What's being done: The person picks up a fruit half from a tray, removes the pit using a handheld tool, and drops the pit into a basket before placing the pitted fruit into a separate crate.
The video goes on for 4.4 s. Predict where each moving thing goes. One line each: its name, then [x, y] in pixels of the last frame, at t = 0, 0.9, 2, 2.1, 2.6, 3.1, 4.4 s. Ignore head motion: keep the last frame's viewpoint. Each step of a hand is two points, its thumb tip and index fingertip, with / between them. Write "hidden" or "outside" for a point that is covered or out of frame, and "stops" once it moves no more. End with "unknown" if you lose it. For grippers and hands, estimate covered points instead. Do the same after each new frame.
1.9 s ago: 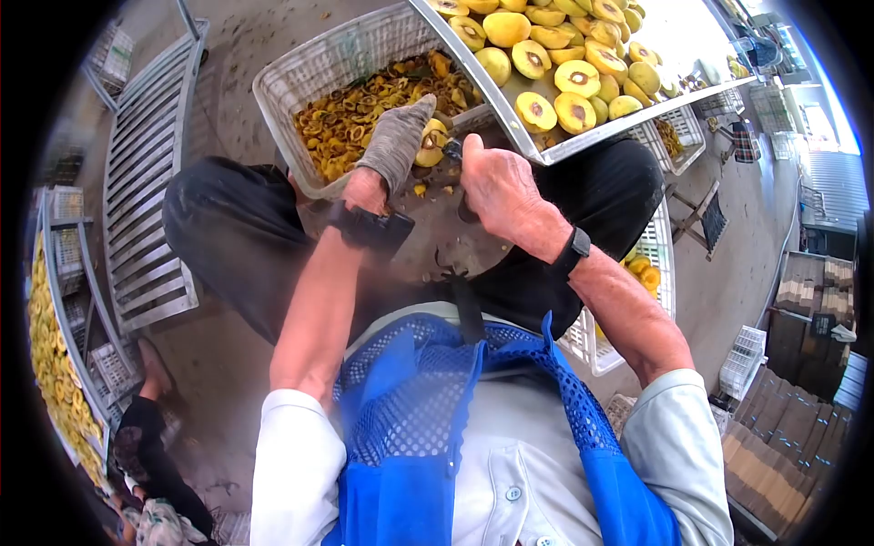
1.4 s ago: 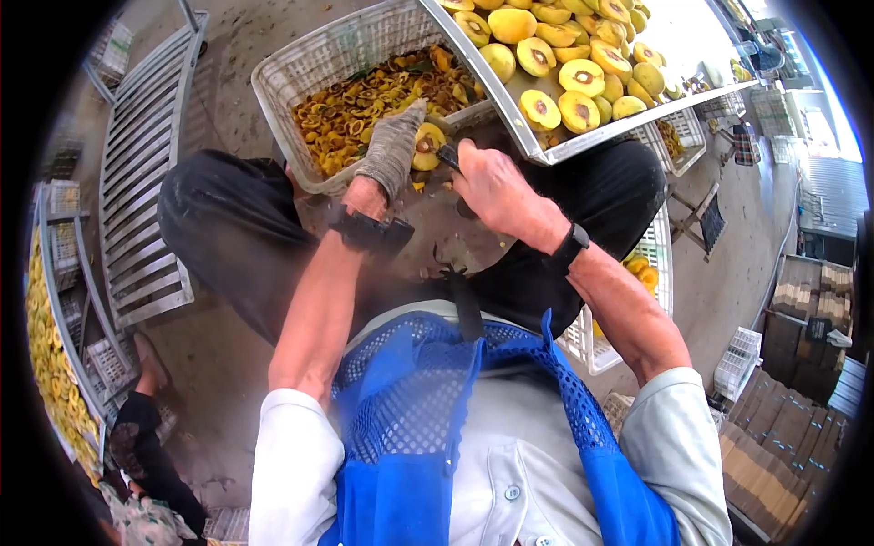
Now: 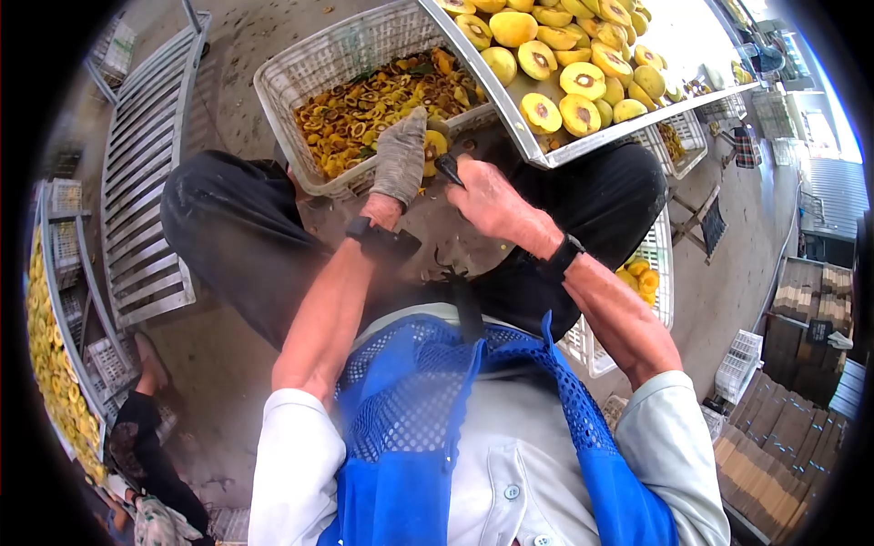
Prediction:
black-handled pitting knife: [447, 167] [444, 176] [449, 179] [449, 178] [432, 170] [430, 135] hidden
yellow peach half: [432, 149] [439, 153] [438, 163] [438, 160] [427, 145] [403, 138] [712, 210]
left hand: [419, 107]/[434, 123] [432, 115]/[440, 126] [444, 123]/[453, 138] [444, 128]/[455, 132] [413, 111]/[434, 117] [373, 110]/[397, 112] [721, 184]/[725, 176]
right hand: [449, 183]/[467, 182] [446, 201]/[459, 192] [442, 196]/[463, 205] [441, 194]/[456, 212] [437, 200]/[447, 195] [447, 157]/[447, 138] [480, 140]/[467, 152]

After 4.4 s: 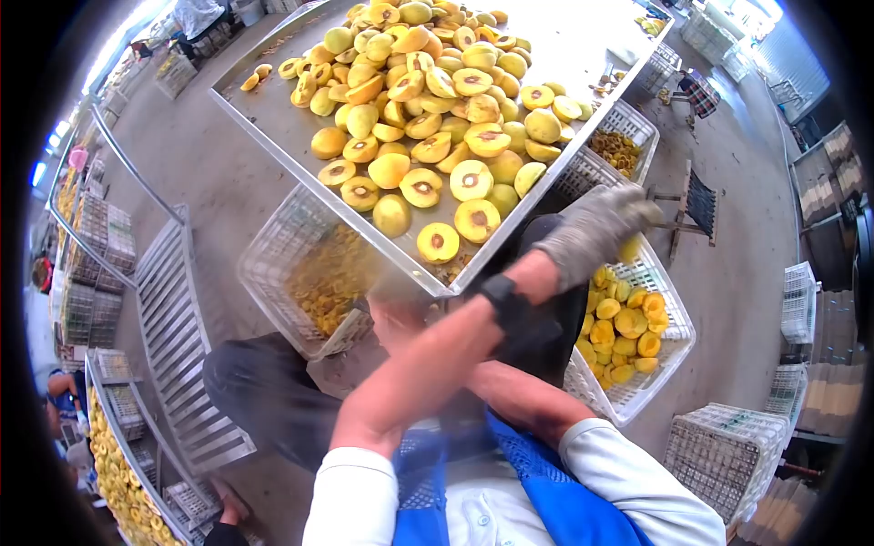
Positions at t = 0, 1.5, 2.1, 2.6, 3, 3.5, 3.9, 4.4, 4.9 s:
black-handled pitting knife: hidden [379, 283] [358, 278] [368, 277] [369, 288] [367, 294] [375, 299] [368, 311] [368, 319]
yellow peach half: [421, 187] [317, 242] [329, 263] [340, 260] [347, 267] [345, 274] [352, 277] [339, 302] [361, 295]
left hand: [626, 213]/[631, 197] [311, 242]/[316, 223] [327, 262]/[312, 241] [342, 262]/[319, 242] [348, 270]/[330, 250] [350, 280]/[332, 253] [357, 287]/[339, 257] [323, 285]/[343, 268] [346, 278]/[356, 276]
right hand: [394, 296]/[393, 306] [366, 295]/[376, 295] [351, 290]/[366, 286] [369, 290]/[379, 284] [373, 305]/[385, 295] [367, 314]/[384, 309] [374, 319]/[390, 319] [369, 326]/[387, 315] [380, 335]/[390, 324]

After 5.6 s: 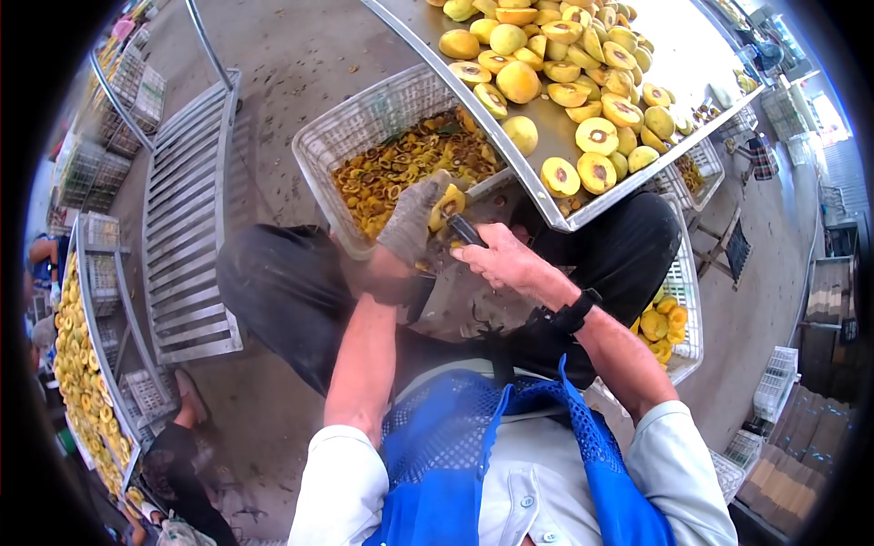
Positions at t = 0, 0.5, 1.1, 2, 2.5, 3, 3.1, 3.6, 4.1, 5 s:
black-handled pitting knife: [463, 229] [458, 225] [445, 205] hidden hidden hidden hidden [530, 189] [512, 175] [499, 192]
yellow peach half: [447, 206] [448, 202] [420, 207] [604, 156] hidden hidden hidden hidden hidden hidden
yellow peach half: [597, 135] [597, 135] [597, 135] [597, 135] [603, 139] [595, 142] [586, 131] [469, 128] [468, 151] [475, 164]
left hand: [439, 171]/[461, 184] [431, 169]/[452, 175] [389, 185]/[412, 184] [601, 117]/[614, 123] [611, 137]/[620, 114] [599, 145]/[604, 124] [599, 130]/[597, 107] [479, 117]/[472, 97] [481, 145]/[465, 113] [483, 167]/[466, 134]
right hand: [459, 249]/[475, 247] [477, 254]/[477, 239] [467, 225]/[463, 210] [447, 235]/[455, 228] [468, 240]/[471, 222] [474, 234]/[483, 218] [477, 230]/[487, 217] [519, 199]/[524, 203] [500, 186]/[516, 189] [497, 210]/[509, 205]

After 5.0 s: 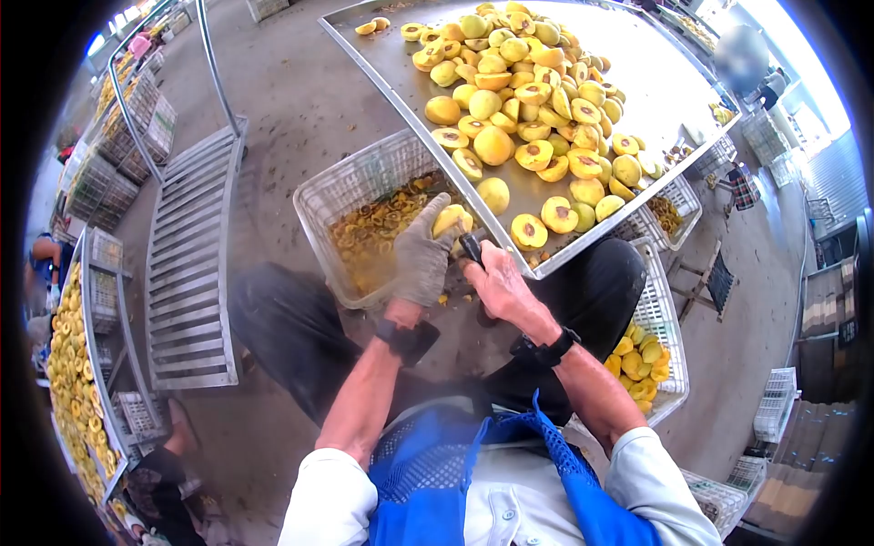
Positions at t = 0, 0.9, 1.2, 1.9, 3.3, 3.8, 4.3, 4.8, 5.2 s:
black-handled pitting knife: [471, 247] [452, 267] [451, 268] [442, 269] [417, 256] hidden hidden hidden hidden
yellow peach half: [452, 222] [438, 252] [438, 253] [430, 251] [404, 251] [388, 236] [691, 324] hidden hidden
yellow peach half: [534, 154] [534, 154] [534, 154] [534, 154] [534, 154] [534, 154] [534, 154] [534, 154] [514, 167]
left hand: [456, 226]/[442, 197] [437, 215]/[452, 220] [441, 221]/[450, 223] [423, 214]/[442, 220] [374, 225]/[397, 226] [391, 223]/[382, 207] [663, 216]/[650, 194] [535, 170]/[540, 134] [542, 165]/[559, 148]
right hand: [469, 263]/[480, 259] [455, 283]/[472, 277] [454, 287]/[474, 280] [445, 287]/[462, 278] [436, 274]/[434, 254] [444, 268]/[445, 260] [429, 289]/[432, 282] [435, 294]/[437, 286] [436, 295]/[440, 289]

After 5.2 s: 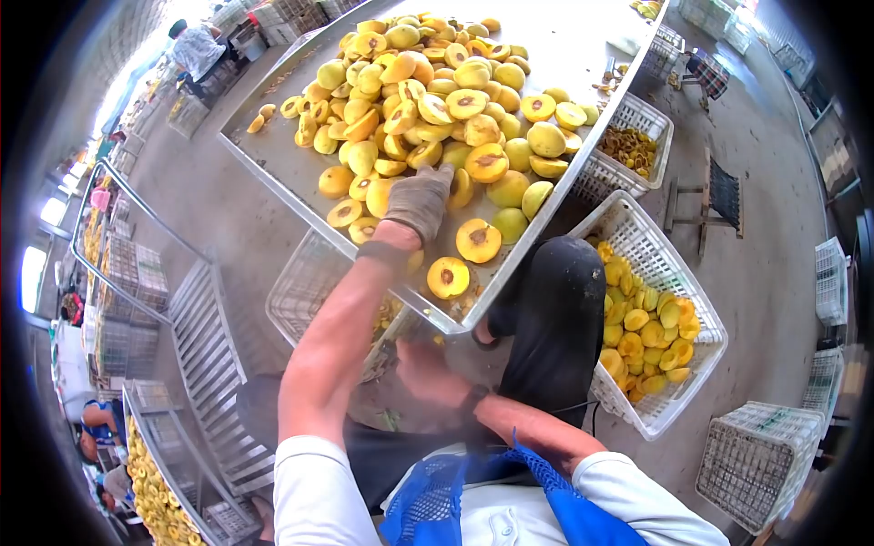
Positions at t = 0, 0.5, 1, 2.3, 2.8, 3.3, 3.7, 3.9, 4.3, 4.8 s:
black-handled pitting knife: hidden [390, 310] [360, 313] [368, 333] [376, 343] [381, 349] [380, 364] [385, 366] [367, 375] [364, 367]
yellow peach half: [404, 217] [361, 277] [346, 309] [350, 322] [359, 323] [364, 336] [369, 352] [376, 347] [369, 350] [373, 336]
left hand: [435, 195]/[446, 166] [359, 308]/[348, 264] [325, 326]/[325, 293] [338, 326]/[315, 307] [351, 329]/[325, 308] [346, 337]/[339, 313] [328, 336]/[360, 326] [343, 330]/[368, 327] [334, 340]/[355, 328] [331, 326]/[356, 316]
right hand: [402, 361]/[405, 352] [375, 315]/[375, 324] [356, 312]/[351, 322] [367, 347]/[382, 340] [379, 355]/[386, 347] [379, 367]/[403, 361] [382, 380]/[405, 364] [388, 378]/[407, 367] [370, 388]/[390, 389] [366, 373]/[387, 377]

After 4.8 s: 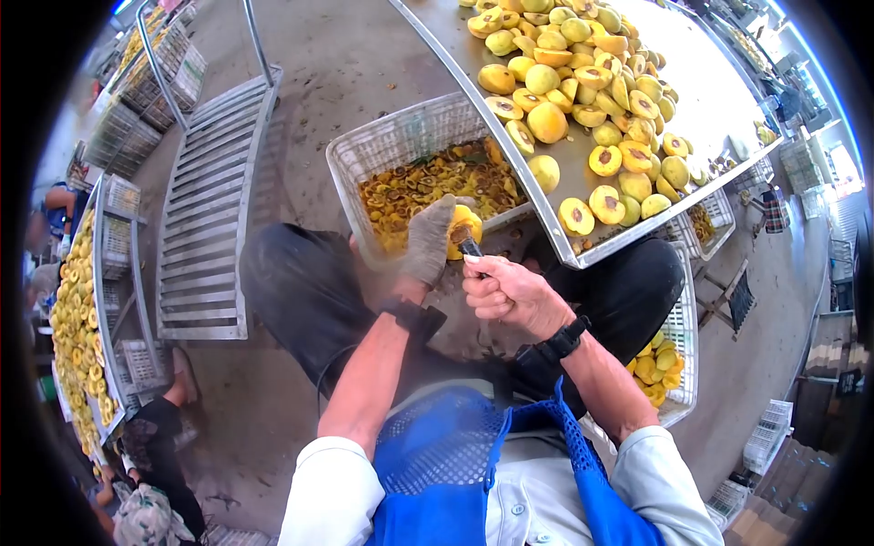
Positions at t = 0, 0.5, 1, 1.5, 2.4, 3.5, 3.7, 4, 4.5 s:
black-handled pitting knife: [470, 250] [454, 220] [473, 209] [479, 231] hidden [532, 189] [523, 190] [504, 206] [506, 214]
yellow peach half: [464, 229] [451, 204] [420, 207] [480, 173] hidden hidden hidden hidden hidden
yellow peach half: [605, 160] [605, 160] [605, 160] [605, 160] [613, 172] [506, 177] [481, 178] [481, 187] [485, 190]
left hand: [445, 193]/[467, 200] [436, 173]/[448, 183] [397, 183]/[420, 181] [472, 162]/[478, 146] [615, 171]/[610, 148] [513, 188]/[495, 151] [490, 176]/[472, 142] [488, 186]/[472, 153] [492, 191]/[478, 159]
right hand: [468, 257]/[490, 272] [451, 224]/[467, 240] [465, 204]/[470, 218] [470, 224]/[474, 241] [470, 238]/[470, 246] [518, 186]/[505, 198] [508, 192]/[503, 202] [491, 214]/[501, 217] [497, 227]/[504, 229]

